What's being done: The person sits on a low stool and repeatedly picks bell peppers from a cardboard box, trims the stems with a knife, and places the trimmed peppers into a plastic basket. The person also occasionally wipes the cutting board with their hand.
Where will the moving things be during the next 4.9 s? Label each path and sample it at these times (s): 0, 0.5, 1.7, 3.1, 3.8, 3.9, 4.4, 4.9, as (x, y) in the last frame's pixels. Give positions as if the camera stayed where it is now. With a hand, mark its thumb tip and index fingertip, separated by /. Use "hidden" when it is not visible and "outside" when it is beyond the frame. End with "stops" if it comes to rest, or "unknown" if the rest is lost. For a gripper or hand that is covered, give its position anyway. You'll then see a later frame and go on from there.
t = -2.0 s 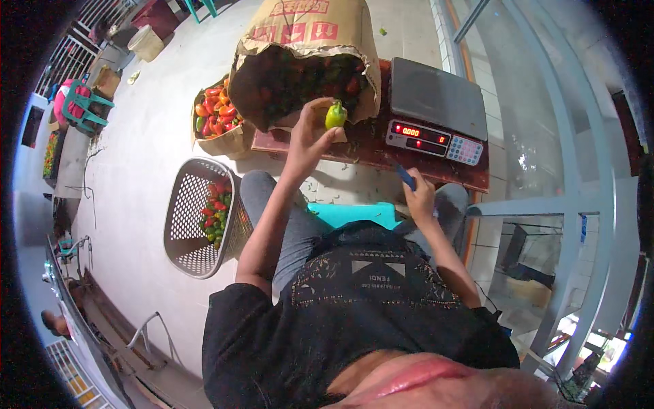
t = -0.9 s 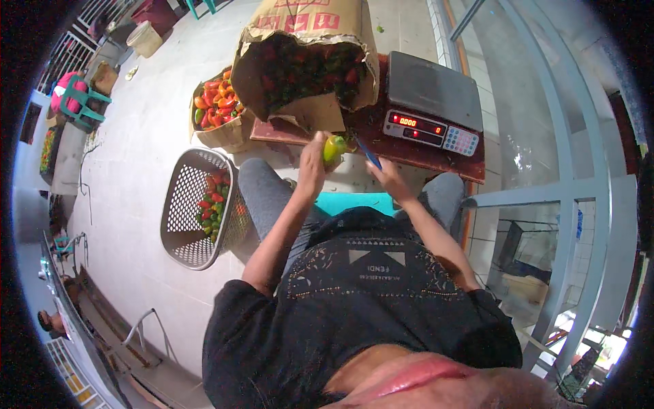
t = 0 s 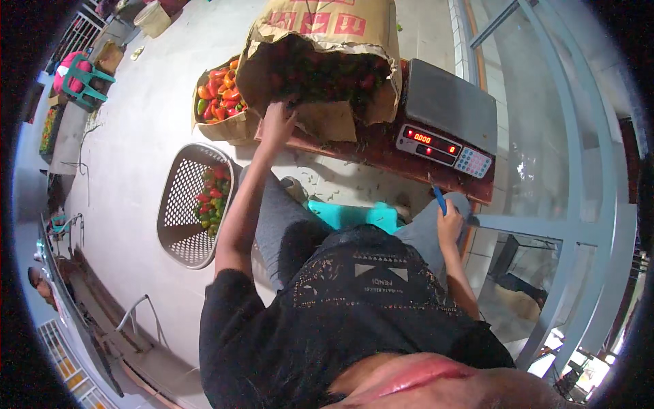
blue-handled knife: (439, 198) (434, 196) (374, 168) (436, 192) (434, 192) (434, 189) (376, 145) (407, 162)
round green pepper: hidden hidden hidden hidden hidden hidden (339, 128) (341, 141)
left hand: (291, 107)/(287, 94) (293, 71)/(290, 64) (337, 154)/(350, 159) (253, 146)/(249, 133) (304, 80)/(303, 81) (300, 82)/(304, 85) (330, 108)/(343, 119) (325, 114)/(339, 117)
right hand: (442, 208)/(444, 202) (439, 207)/(444, 200) (383, 181)/(383, 169) (436, 202)/(441, 195) (432, 199)/(438, 195) (427, 194)/(432, 190) (384, 157)/(385, 150) (394, 173)/(398, 169)

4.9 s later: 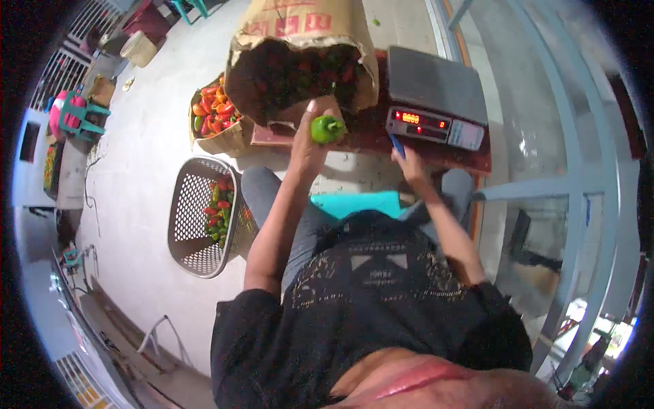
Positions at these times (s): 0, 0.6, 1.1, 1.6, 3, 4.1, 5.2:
blue-handled knife: (396, 144) (436, 173) (433, 173) (422, 163) (416, 163) (437, 181) (362, 146)
green pepper: hidden hidden hidden (305, 113) (320, 176) hidden hidden
left hand: (307, 106)/(321, 108) (210, 181)/(207, 180) (286, 99)/(277, 95) (292, 107)/(303, 107) (328, 177)/(321, 179) (286, 96)/(282, 92) (316, 125)/(326, 122)
right hand: (386, 156)/(390, 152) (437, 181)/(441, 180) (438, 182)/(441, 179) (422, 174)/(427, 167) (416, 171)/(420, 169) (440, 191)/(445, 185) (372, 158)/(374, 145)

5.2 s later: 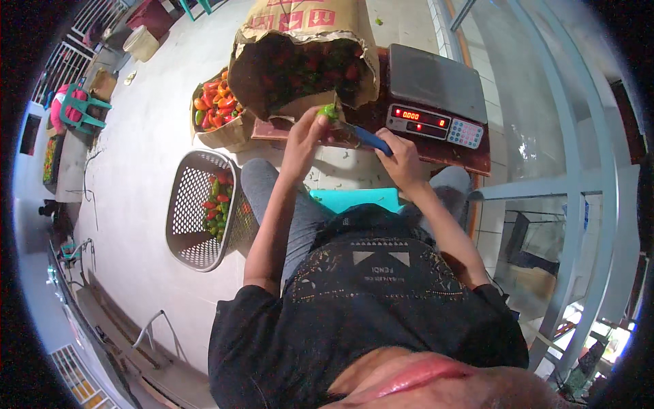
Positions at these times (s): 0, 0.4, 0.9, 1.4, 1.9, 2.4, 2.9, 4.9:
blue-handled knife: (368, 138) (362, 135) (407, 162) (435, 180) (433, 178) (432, 173) (366, 140) (432, 173)
light green pepper: (327, 113) (332, 128) (320, 126) hidden hidden hidden hidden hidden
left hand: (323, 114)/(333, 113) (339, 132)/(334, 123) (332, 134)/(318, 116) (213, 179)/(192, 175) (279, 82)/(275, 74) (274, 83)/(269, 80) (331, 120)/(341, 129) (276, 93)/(275, 81)
right hand: (377, 151)/(379, 138) (369, 148)/(374, 141) (406, 167)/(408, 166) (435, 185)/(439, 185) (436, 186)/(440, 185) (426, 175)/(429, 172) (370, 151)/(373, 144) (439, 184)/(441, 183)

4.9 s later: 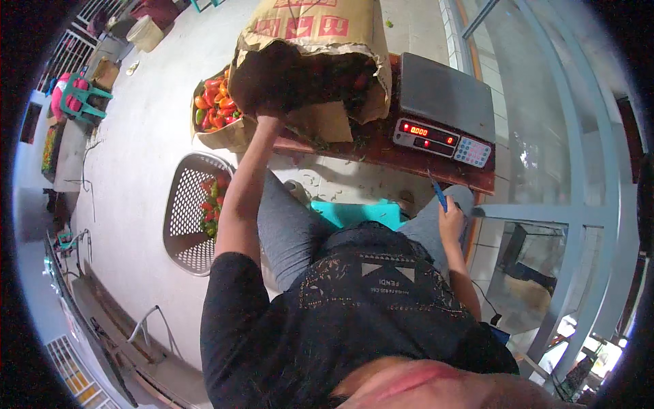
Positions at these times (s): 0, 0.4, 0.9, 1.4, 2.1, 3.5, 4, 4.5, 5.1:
blue-handled knife: (438, 192) (439, 190) (380, 164) (380, 158) (430, 182) (439, 189) (439, 191) (440, 193) (439, 197)
green and orange pepper: hidden hidden (345, 115) (360, 147) (276, 153) hidden hidden hidden hidden
left hand: (284, 97)/(284, 84) (287, 86)/(285, 77) (334, 116)/(341, 110) (351, 148)/(359, 133) (263, 152)/(276, 145) (319, 132)/(314, 122) (323, 156)/(311, 144) (386, 132)/(388, 116) (386, 104)/(383, 93)
right hand: (444, 205)/(446, 203) (443, 200)/(446, 199) (387, 174)/(391, 166) (394, 168)/(394, 154) (427, 188)/(429, 186) (444, 202)/(448, 196) (442, 203)/(448, 196) (442, 206)/(449, 200) (443, 208)/(448, 203)

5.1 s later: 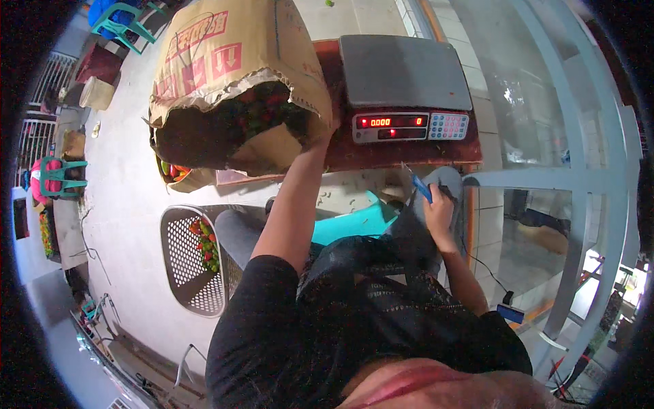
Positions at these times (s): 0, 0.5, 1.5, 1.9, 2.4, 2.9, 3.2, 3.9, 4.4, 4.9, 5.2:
large cardboard box of peppers: (243, 87) (245, 86) (244, 92) (244, 92) (244, 92) (244, 92) (244, 92) (240, 110) stops
left hand: (335, 99)/(328, 87) (336, 132)/(329, 125) (337, 151)/(334, 139) (358, 152)/(344, 131) (347, 172)/(338, 152) (342, 169)/(341, 156) (323, 172)/(322, 160) (301, 165)/(296, 155) (294, 130)/(289, 113) (259, 124)/(254, 109) (299, 114)/(292, 99)

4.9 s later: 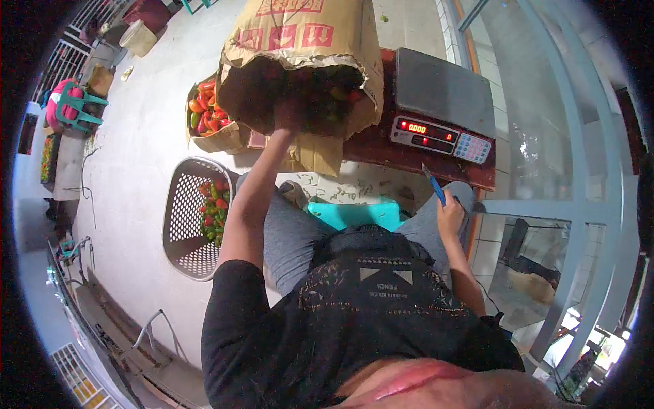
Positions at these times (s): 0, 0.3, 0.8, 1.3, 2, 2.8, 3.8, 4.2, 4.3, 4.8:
blue-handled knife: (435, 186) (438, 189) (442, 185) (382, 182) (375, 187) (364, 174) (439, 183) (440, 183) (443, 185) (406, 180)
small olive-green pepper: hidden hidden hidden (347, 167) (347, 181) (339, 176) hidden hidden hidden hidden
left hand: (308, 101)/(306, 87) (351, 101)/(347, 86) (308, 104)/(310, 94) (341, 167)/(348, 156) (355, 183)/(346, 177) (328, 167)/(342, 174) (209, 180)/(191, 177) (310, 133)/(312, 117) (314, 130)/(316, 111) (319, 130)/(331, 124)
right hand: (441, 199)/(446, 192) (443, 199)/(446, 194) (443, 198)/(449, 190) (391, 191)/(394, 183) (383, 198)/(380, 184) (375, 184)/(378, 183) (445, 197)/(450, 191) (446, 197)/(451, 191) (447, 198)/(452, 192) (410, 190)/(414, 183)

